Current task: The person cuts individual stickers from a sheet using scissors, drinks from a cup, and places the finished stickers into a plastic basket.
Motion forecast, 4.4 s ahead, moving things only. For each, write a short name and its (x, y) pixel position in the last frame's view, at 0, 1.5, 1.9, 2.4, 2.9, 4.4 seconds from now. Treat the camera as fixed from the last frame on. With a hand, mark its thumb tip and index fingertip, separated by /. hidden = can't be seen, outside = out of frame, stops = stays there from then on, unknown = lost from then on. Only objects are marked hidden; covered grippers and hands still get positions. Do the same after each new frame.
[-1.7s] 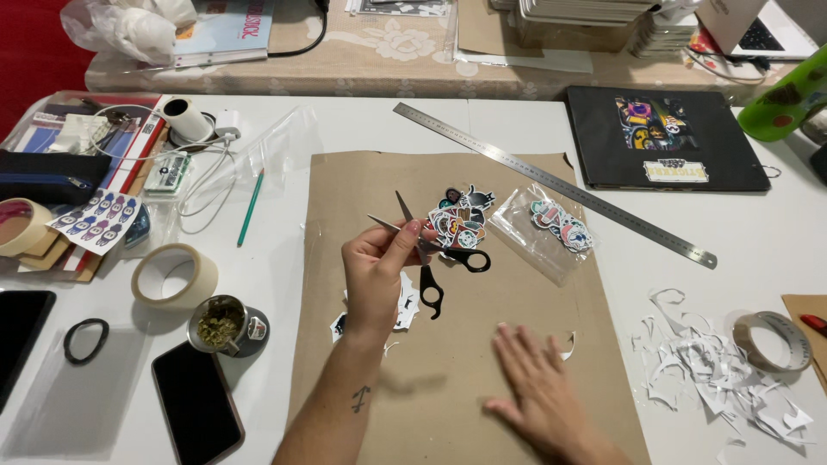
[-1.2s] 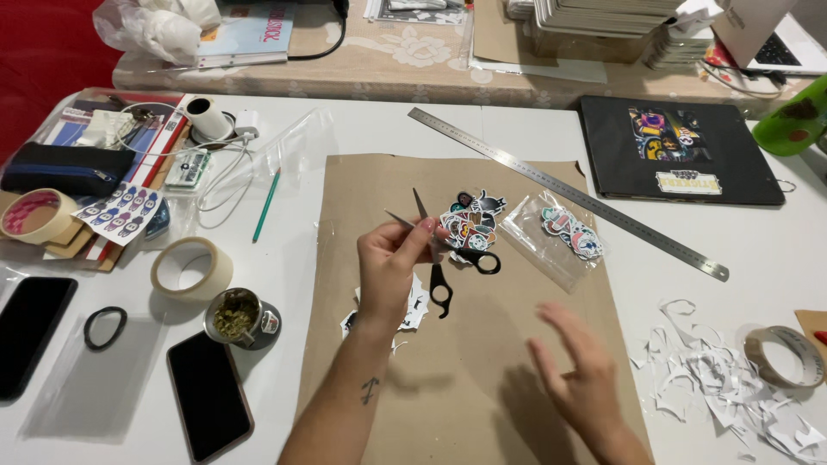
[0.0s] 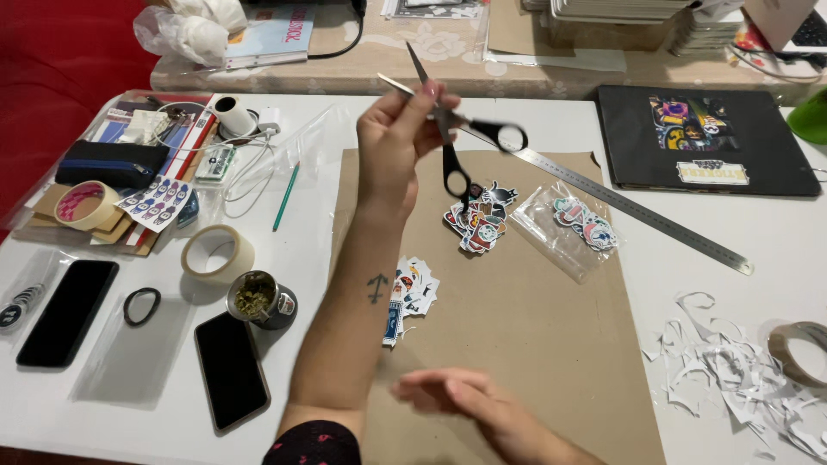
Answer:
small black scissors: (446, 119) (503, 317) (506, 317) (514, 313) (515, 296) (486, 260)
black sticker with white border: hidden (366, 305) (456, 286) (465, 292) (472, 291) (453, 256)
left hand: (433, 88)/(443, 89) (362, 310)/(362, 311) (453, 295)/(450, 279) (463, 294)/(456, 288) (469, 295)/(464, 293) (299, 307)/(252, 277)
right hand: (446, 382)/(404, 381) (486, 342)/(486, 304) (488, 337)/(495, 296) (490, 335)/(501, 313) (490, 301)/(505, 284) (464, 266)/(474, 261)

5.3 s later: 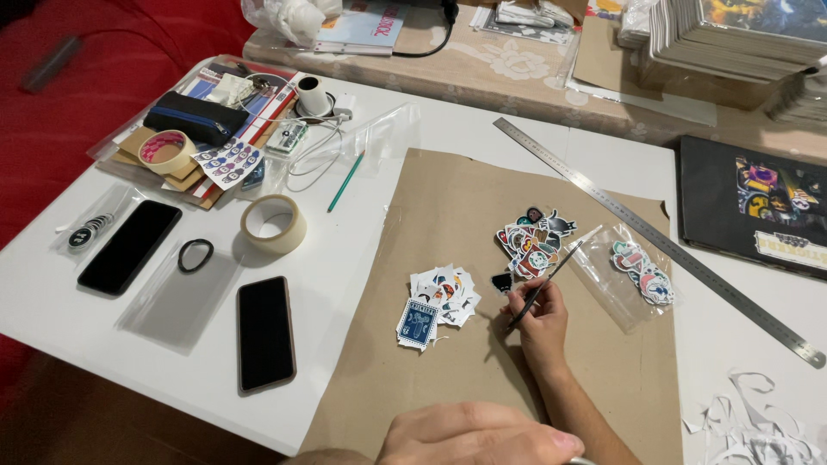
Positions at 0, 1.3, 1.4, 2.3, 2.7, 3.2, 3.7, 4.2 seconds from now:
small black scissors: (535, 294) (535, 290) (536, 290) (526, 322) (581, 356) (736, 323) (789, 320) (788, 325)
large red and black scissors: hidden hidden hidden (606, 172) (606, 172) (606, 172) (606, 172) outside
black sticker with white border: (503, 282) (499, 280) (499, 279) (475, 316) (506, 337) (493, 334) stops
metal mate cup with straw: (578, 461) (295, 279) stops
left hand: (543, 464)/(573, 458) (314, 300)/(284, 259) (314, 297)/(284, 258) (454, 350)/(431, 303) (511, 333)/(510, 330) (495, 330)/(495, 324) stops
right hand: (511, 293)/(525, 290) (509, 291)/(522, 289) (507, 292)/(521, 289) (489, 327)/(503, 318) (535, 370)/(552, 340) (695, 342)/(712, 331) (783, 340)/(798, 318) outside

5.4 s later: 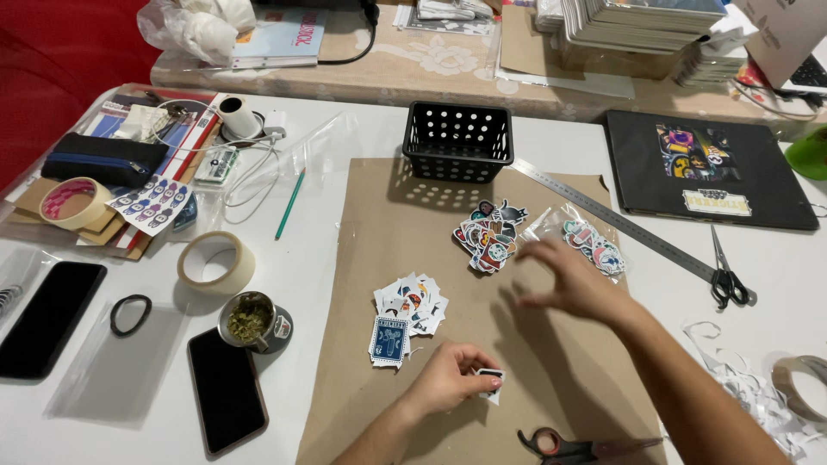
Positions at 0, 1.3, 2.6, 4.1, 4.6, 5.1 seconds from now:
black plastic basket: (457, 141) (457, 141) (452, 216) (465, 202) stops
pile of colorful trimmed stickers: (488, 235) (465, 150) (458, 216) stops
clear plastic sticker bag: (575, 240) (575, 240) (575, 240) (552, 257) (580, 252) (602, 214)
bunch of pastel stickers: (593, 245) (593, 245) (593, 245) (554, 254) (596, 250) (622, 215)
left hand: (501, 381)/(499, 374) (503, 383)/(498, 375) (505, 382)/(504, 376) (497, 371)/(494, 371) (495, 371)/(491, 368) (499, 325)/(463, 255)
right hand: (520, 303)/(517, 263) (470, 150)/(471, 140) (473, 267)/(464, 254) (569, 257)/(572, 262) (627, 250)/(617, 247) (622, 206)/(612, 189)

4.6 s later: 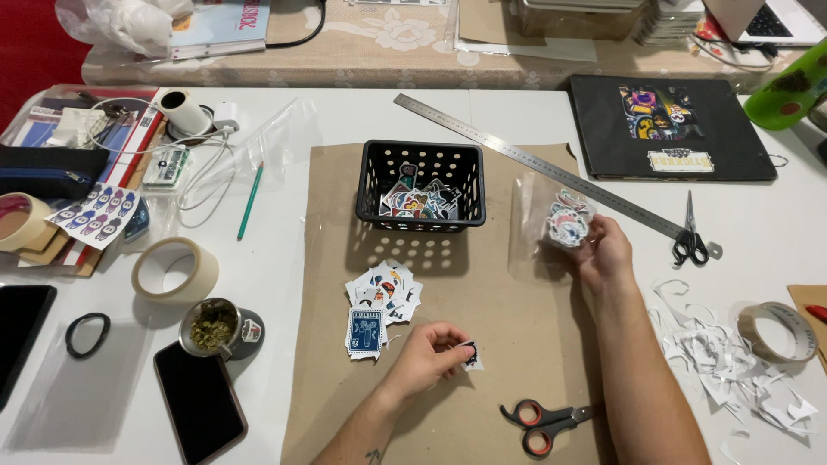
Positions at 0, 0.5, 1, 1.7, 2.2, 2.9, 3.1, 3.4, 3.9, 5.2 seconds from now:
clear plastic sticker bag: (552, 222) (573, 183) (448, 106) (419, 111) (418, 110) (424, 89) (439, 80) (455, 99) (515, 149) outside
bunch of pastel stickers: (567, 220) (587, 182) (475, 79) (441, 110) (424, 161) (420, 193) stops
left hand: (474, 350)/(470, 348) (470, 306)/(430, 239) (424, 170)/(414, 149) (399, 177)/(396, 170) (402, 188)/(394, 169) (403, 169)/(391, 136) (390, 150)/(386, 144) (388, 153)/(385, 142) (475, 133)/(470, 126) outside
right hand: (596, 217)/(587, 214) (583, 173)/(574, 157) (477, 114)/(470, 84) (451, 73)/(453, 63) (452, 64)/(453, 57) (467, 25)/(464, 16) (493, 12)/(495, 5) (527, 33)/(519, 35) (515, 158)/(511, 152) (529, 382)/(516, 349)

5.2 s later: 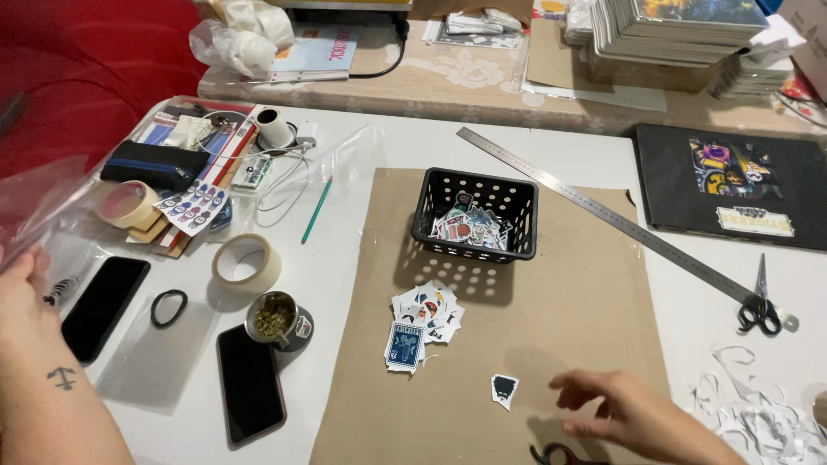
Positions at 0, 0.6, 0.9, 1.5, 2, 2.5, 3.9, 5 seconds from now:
large red and black scissors: (566, 457) (577, 462) (528, 416) (538, 394) (565, 372) (601, 393) (617, 399) (578, 434)
black sticker with white border: (504, 389) (504, 389) (503, 388) (502, 387) (500, 385) (498, 388) (531, 375) (536, 385)
left hand: (26, 251)/(1, 236) (128, 345)/(79, 338) (507, 439)/(509, 365) (498, 425)/(466, 345) (496, 399)/(489, 368) (496, 405)/(491, 374) (545, 380)/(541, 384) (549, 392)/(550, 404)
right hand: (564, 427)/(553, 391) outside/(616, 460) (546, 406)/(545, 398) (478, 391)/(473, 365) (571, 419)/(526, 339) (563, 440)/(529, 368) (524, 400)/(552, 405) outside/(521, 446)

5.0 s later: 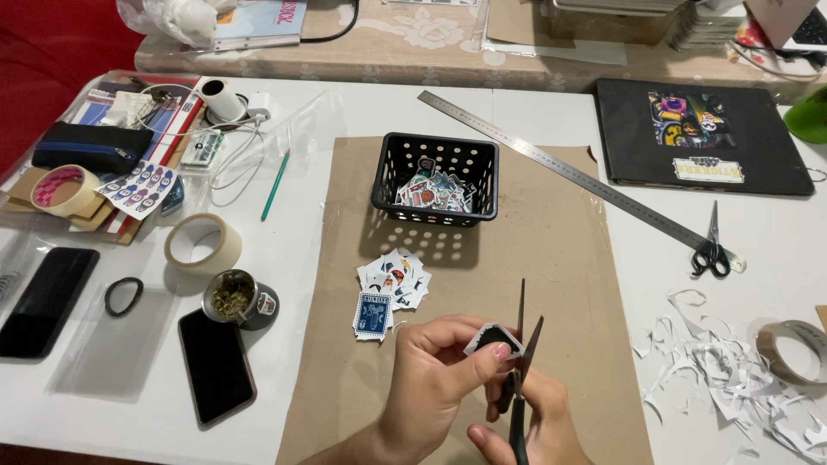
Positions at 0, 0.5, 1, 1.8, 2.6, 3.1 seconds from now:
large red and black scissors: (518, 381) (518, 384) (519, 387) (519, 386) (521, 387) (539, 406)
black sticker with white border: (495, 342) (493, 339) (495, 339) (496, 344) (499, 344) (538, 379)
left hand: (508, 347)/(509, 359) (508, 347)/(510, 345) (510, 345)/(510, 337) (510, 349)/(504, 349) (512, 350)/(509, 353) (540, 383)/(540, 381)
right hand: (470, 427)/(487, 403) (472, 426)/(509, 421) (477, 430)/(512, 427) (480, 444)/(511, 431) (486, 452)/(511, 437) (533, 464)/(514, 421)

